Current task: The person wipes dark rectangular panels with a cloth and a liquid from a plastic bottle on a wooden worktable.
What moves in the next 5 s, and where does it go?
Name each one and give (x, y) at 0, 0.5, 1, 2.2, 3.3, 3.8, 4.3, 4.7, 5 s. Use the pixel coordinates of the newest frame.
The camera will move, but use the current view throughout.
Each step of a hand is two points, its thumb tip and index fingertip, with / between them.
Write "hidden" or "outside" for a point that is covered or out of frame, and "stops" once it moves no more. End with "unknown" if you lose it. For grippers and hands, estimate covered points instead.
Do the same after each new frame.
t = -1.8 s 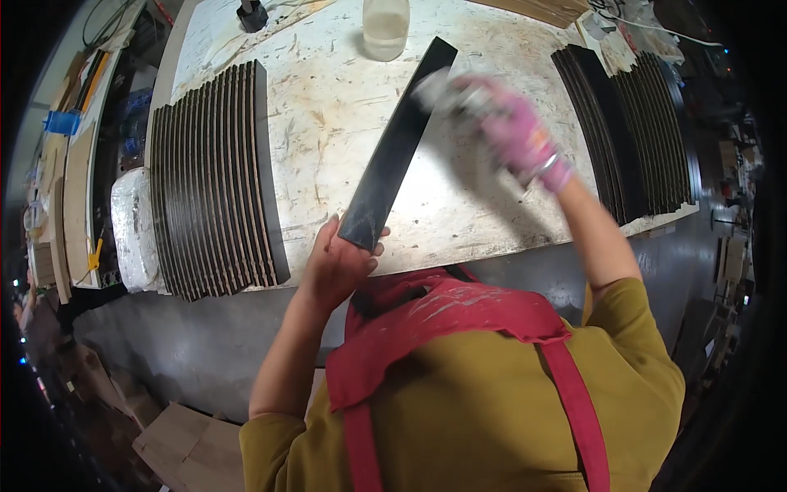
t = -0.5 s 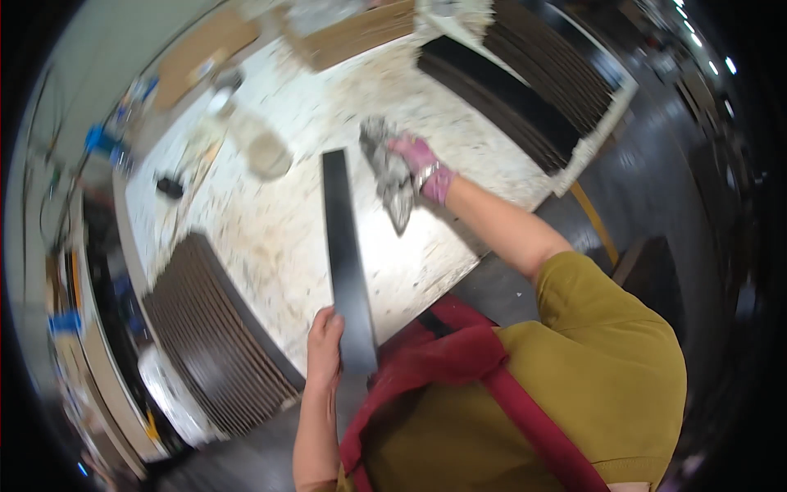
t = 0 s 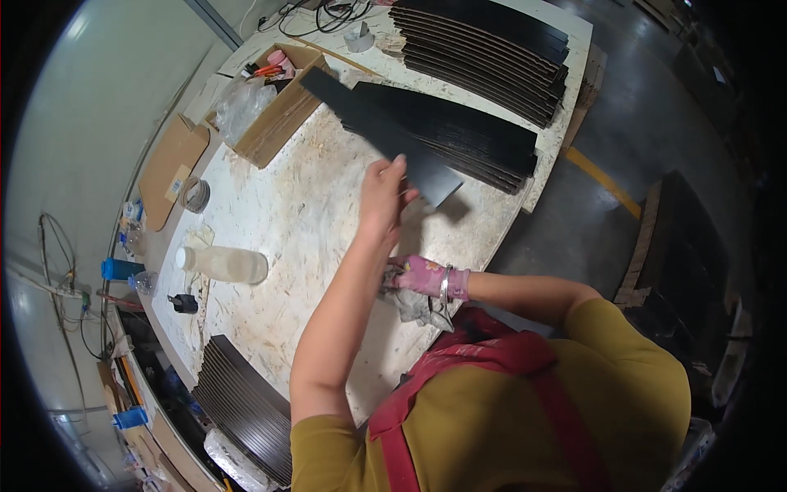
dark rectangular panel: (379, 132) (451, 119) (460, 113) (439, 105) stops
dark rectangular panel: (261, 384) hidden hidden (264, 392) (318, 305) (312, 327) (327, 299) (324, 307) (320, 312)
gray wiping cloth: (412, 299) (399, 299) (393, 297) (370, 314) (326, 349) (294, 318) (327, 174) (325, 176) (315, 191)
left hand: (401, 157)/(399, 163) (447, 166)/(456, 131) (463, 132)/(472, 100) (291, 424)/(290, 433) (343, 378)/(296, 380) (345, 375)/(294, 379) (346, 386)/(300, 387) (346, 385)/(301, 384) (344, 385)/(312, 374)
right hand: (384, 286)/(381, 275) (391, 293)/(383, 284) (387, 297)/(379, 293) (367, 293)/(348, 301) (326, 368)/(320, 367) (311, 322)/(300, 327) (329, 191)/(322, 185) (329, 187)/(323, 180) (318, 208)/(311, 201)

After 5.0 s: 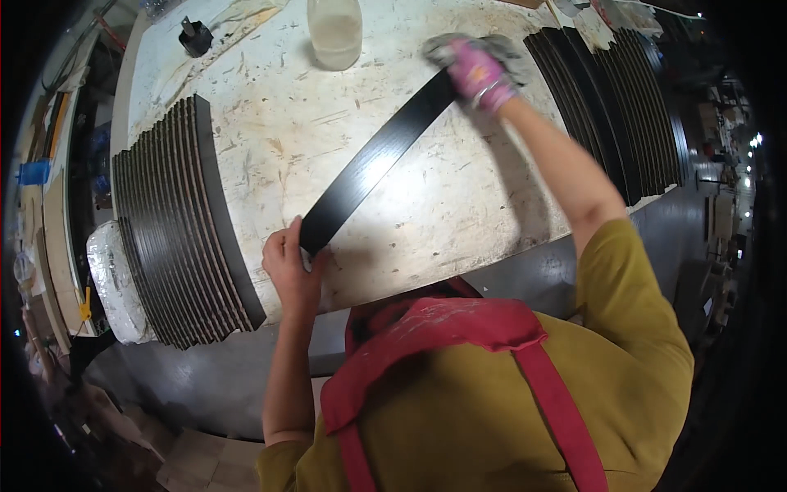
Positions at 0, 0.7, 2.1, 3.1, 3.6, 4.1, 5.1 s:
dark rectangular panel: (375, 157) (369, 186) (385, 157) (385, 157) (385, 157) (385, 157) (365, 168)
gray wiping cloth: (457, 53) (393, 61) (429, 186) (448, 141) (460, 148) (489, 89) (311, 225)
clear plastic bottle with white cap: (334, 30) (334, 30) (334, 30) (371, 84) (413, 94) (401, 8) (293, 91)
left hand: (322, 256)/(299, 221) (318, 247)/(351, 246) (400, 144)/(399, 129) (319, 94)/(383, 62) (343, 94)/(408, 84) (373, 49)/(367, 3) (323, 262)/(268, 233)
right hand: (446, 66)/(440, 56) (410, 97)/(399, 79) (449, 163)/(413, 164) (476, 126)/(453, 110) (490, 135)/(467, 121) (528, 85)/(505, 65) (340, 234)/(320, 234)

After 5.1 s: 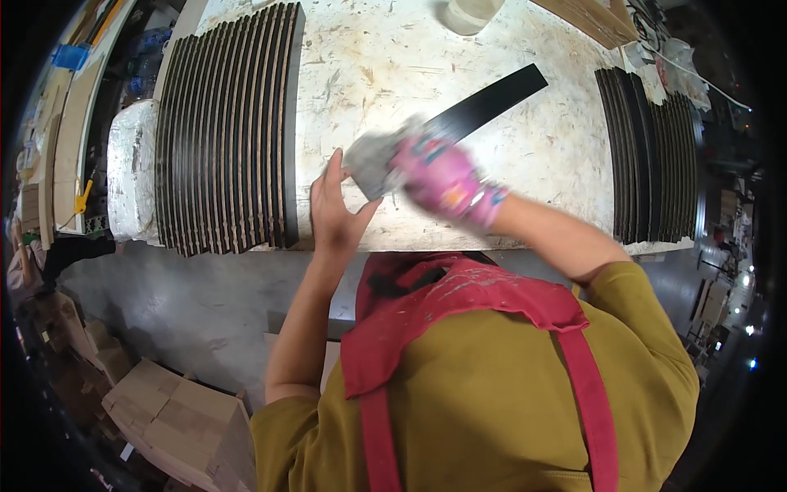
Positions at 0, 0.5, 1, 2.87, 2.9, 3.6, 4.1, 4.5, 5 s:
dark rectangular panel: (453, 123) (458, 120) (451, 121) (445, 124) (444, 123) (437, 130) (427, 125) (450, 114) (451, 119)
gray wiping cloth: (381, 157) (390, 136) (417, 135) (407, 146) (434, 127) (501, 52) (509, 56) (563, 74) (500, 64)
left hand: (374, 202)/(335, 151) (383, 199)/(345, 144) (382, 199)/(347, 145) (379, 204)/(349, 148) (380, 205)/(348, 149) (364, 211)/(331, 167) (351, 216)/(322, 164) (363, 203)/(356, 159) (439, 112)/(454, 89)
right hand: (408, 176)/(388, 169) (409, 168)/(390, 142) (427, 167)/(419, 140) (426, 171)/(423, 155) (440, 154)/(439, 139) (505, 73)/(502, 60) (515, 70)/(507, 63) (565, 87)/(568, 79) (497, 101)/(503, 83)

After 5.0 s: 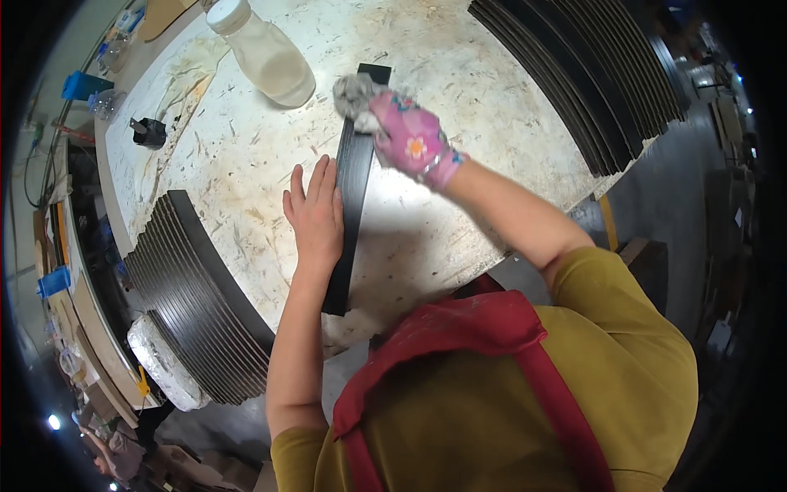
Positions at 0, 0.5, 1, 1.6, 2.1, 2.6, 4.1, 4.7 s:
gray wiping cloth: (358, 98) (364, 71) (385, 45) (438, 92) (412, 170) (434, 137) (447, 150) (481, 110)
clear plastic bottle with white cap: (266, 57) (266, 57) (266, 57) (266, 57) (266, 57) (266, 57) (312, 111) (255, 50)
left hand: (335, 193)/(332, 163) (340, 190)/(336, 159) (337, 192)/(332, 162) (354, 169)/(345, 135) (366, 124)/(376, 119) (281, 123)/(246, 91) (287, 109)/(344, 68) (285, 63)/(238, 39)
right hand: (381, 137)/(375, 114) (387, 109)/(374, 82) (401, 65)/(399, 53) (453, 64)/(428, 61) (422, 150)/(401, 154) (457, 119)/(440, 100) (473, 106)/(437, 104) (522, 78)/(495, 67)

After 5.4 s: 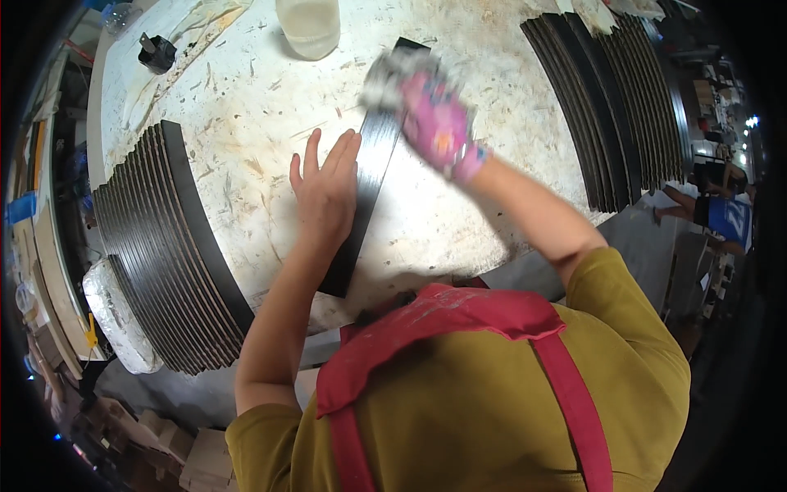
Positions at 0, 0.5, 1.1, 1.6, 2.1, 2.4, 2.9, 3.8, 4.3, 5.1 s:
dark rectangular panel: (370, 166) (368, 166) (370, 165) (371, 162) (372, 160) (370, 158) (367, 159) (355, 169) (348, 183) (365, 206)
gray wiping cloth: (396, 81) (383, 150) (431, 84) (380, 166) (419, 76) (432, 50) (394, 75) (471, 70) (390, 124) (333, 172)
left hand: (349, 170)/(354, 141) (345, 172)/(356, 139) (349, 167)/(354, 136) (363, 169)/(357, 132) (346, 171)/(354, 141) (345, 170)/(351, 138) (340, 172)/(345, 144) (341, 286)/(287, 261) (318, 283)/(351, 275) (322, 295)/(349, 275)
right hand: (401, 109)/(399, 95) (388, 174)/(385, 150) (422, 108)/(418, 93) (384, 206)/(374, 182) (393, 100)/(389, 84) (395, 75)/(404, 67) (372, 90)/(375, 69) (478, 90)/(474, 68) (406, 160)/(396, 144) (357, 183)/(332, 173)

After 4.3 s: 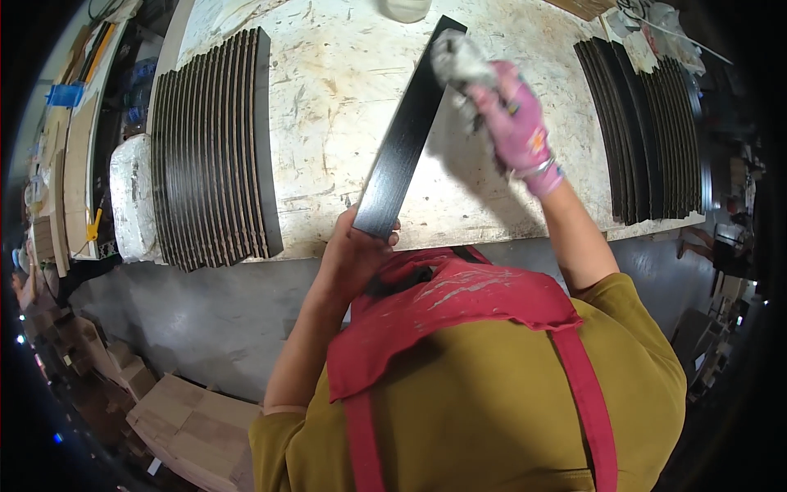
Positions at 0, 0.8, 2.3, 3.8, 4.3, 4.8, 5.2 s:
dark rectangular panel: (407, 125) (416, 150) (424, 146) (431, 140) stops
gray wiping cloth: (462, 69) (402, 103) (439, 95) (497, 62) (542, 81) (538, 108) (503, 120)
clear plastic bottle with white cap: (407, 9) (407, 9) (407, 9) (407, 9) (407, 9) (457, 58) (441, 42)
left hand: (354, 205)/(387, 208) (353, 220)/(383, 213) (421, 166)/(409, 120) (421, 166)/(408, 122) (397, 30)/outside (424, 60)/(459, 21) (397, 26)/(457, 17)
right hand: (469, 98)/(462, 89) (419, 119)/(401, 102) (453, 106)/(441, 91) (484, 49)/(491, 46) (554, 69)/(541, 59) (553, 90)/(536, 69) (522, 107)/(501, 89)

